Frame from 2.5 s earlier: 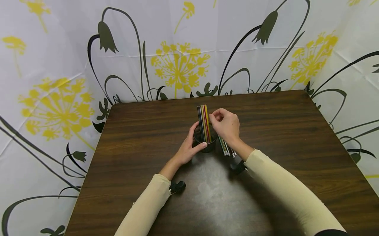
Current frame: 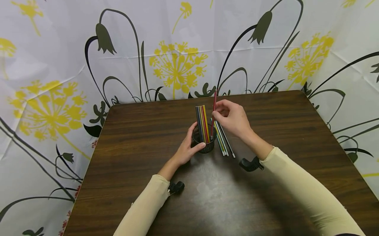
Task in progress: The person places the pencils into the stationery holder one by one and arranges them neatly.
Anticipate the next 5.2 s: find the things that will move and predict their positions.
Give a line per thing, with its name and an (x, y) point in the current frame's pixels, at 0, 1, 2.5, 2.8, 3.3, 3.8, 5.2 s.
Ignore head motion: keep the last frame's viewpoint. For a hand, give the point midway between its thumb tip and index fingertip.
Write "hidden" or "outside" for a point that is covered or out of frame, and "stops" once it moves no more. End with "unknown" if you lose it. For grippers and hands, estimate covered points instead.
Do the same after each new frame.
red pencil: (214, 114) (209, 127) (206, 123) stops
dark navy pencil: (226, 139) (226, 139) (226, 139) (226, 139) (226, 138) (230, 142) (213, 115)
right hand: (207, 110) (201, 125) (199, 121) (209, 116) (216, 129) (217, 131) (207, 110)

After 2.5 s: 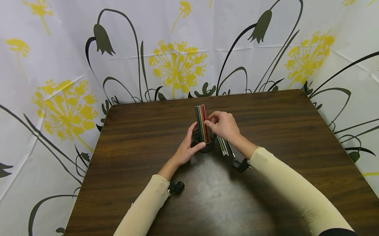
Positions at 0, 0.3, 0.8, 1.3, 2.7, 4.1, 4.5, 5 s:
dark navy pencil: (228, 143) (228, 143) (226, 138) (230, 142) (213, 115) (204, 124) stops
right hand: (199, 121) (209, 116) (216, 128) (217, 131) (206, 109) (197, 121) stops

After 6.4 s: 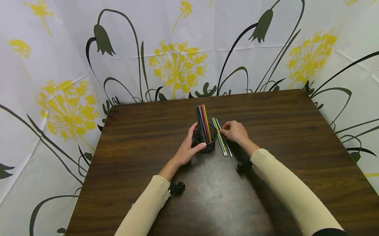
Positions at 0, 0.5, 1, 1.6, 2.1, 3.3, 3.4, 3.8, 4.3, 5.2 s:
dark green pencil: (224, 138) (231, 142) (232, 132) (212, 111) (200, 124) stops
right hand: (213, 131) (220, 133) (223, 123) (207, 105) (195, 122) (194, 123) (194, 123) (195, 123) (207, 116) (211, 129)

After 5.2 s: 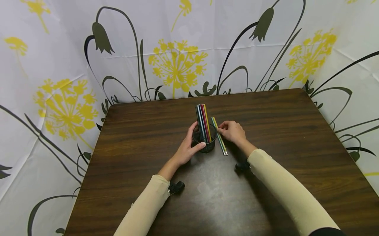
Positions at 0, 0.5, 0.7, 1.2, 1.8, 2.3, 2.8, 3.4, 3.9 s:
yellow pencil: (220, 136) (227, 138) (228, 138) (229, 122) (208, 117) (201, 125) stops
right hand: (211, 129) (216, 131) (218, 131) (221, 114) (200, 113) (194, 124) (193, 123) stops

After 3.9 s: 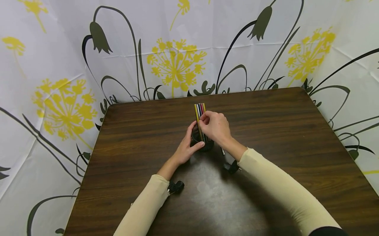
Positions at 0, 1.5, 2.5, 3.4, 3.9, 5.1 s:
light teal pencil: (223, 151) (223, 136) (221, 112) (207, 118) (205, 122) (202, 121)
right hand: (194, 120) (212, 130) (209, 105) (199, 114) (197, 122) (196, 121)

